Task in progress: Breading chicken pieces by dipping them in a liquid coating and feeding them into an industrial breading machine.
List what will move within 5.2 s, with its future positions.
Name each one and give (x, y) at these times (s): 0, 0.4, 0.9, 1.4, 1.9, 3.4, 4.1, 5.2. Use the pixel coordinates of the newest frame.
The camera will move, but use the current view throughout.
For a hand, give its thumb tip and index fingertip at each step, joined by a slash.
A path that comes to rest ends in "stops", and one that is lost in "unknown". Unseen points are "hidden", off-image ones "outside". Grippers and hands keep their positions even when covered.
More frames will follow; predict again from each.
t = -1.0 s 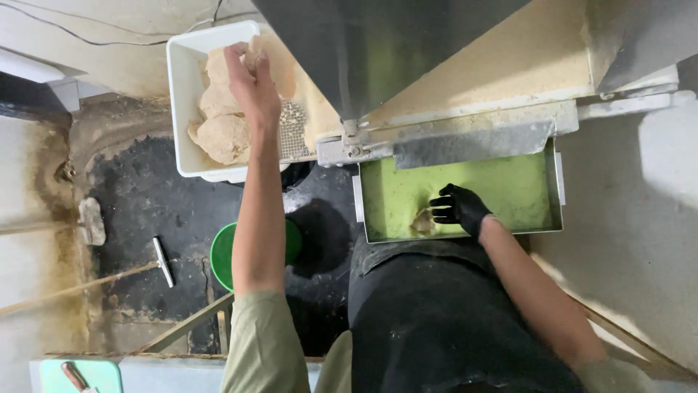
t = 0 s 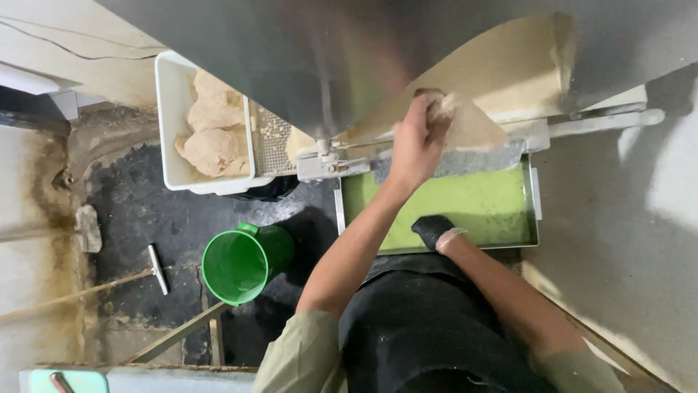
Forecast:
breaded chicken fillet: (467, 122) hidden hidden hidden hidden hidden hidden (272, 91)
breaded chicken fillet: hidden hidden hidden (291, 94) (255, 113) (209, 109) stops
pale chicken piece: hidden hidden hidden (441, 216) (455, 205) (448, 192) (458, 92) hidden
left hand: (444, 117)/(438, 102) (410, 208)/(415, 198) (288, 91)/(291, 99) (263, 97)/(252, 102) (222, 112)/(229, 98) (282, 103)/(282, 101) (285, 100)/(286, 97) (240, 80)/(241, 83)
right hand: (416, 227)/(418, 231) (418, 237)/(416, 231) (447, 242)/(432, 237) (452, 230)/(442, 230) (448, 215)/(453, 199) (447, 187)/(454, 177) (383, 141)/(390, 129) (441, 229)/(439, 220)

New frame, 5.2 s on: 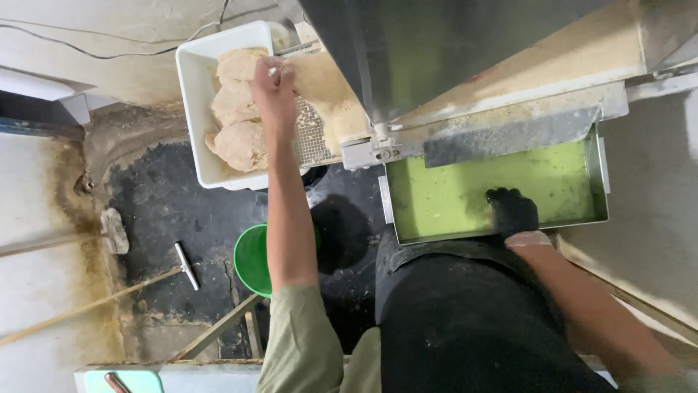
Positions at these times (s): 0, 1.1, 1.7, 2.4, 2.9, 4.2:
breaded chicken fillet: (309, 76) (240, 142) stops
left hand: (287, 66)/(288, 70) (252, 141)/(240, 118) (336, 113)/(327, 93) (331, 94)/(326, 82) (318, 89)/(312, 79) (274, 53)/(277, 37)
right hand: (491, 211)/(489, 202) (512, 188)/(520, 188) (510, 188)/(514, 171) (488, 179)/(488, 164) (554, 19)/outside (508, 209)/(517, 178)

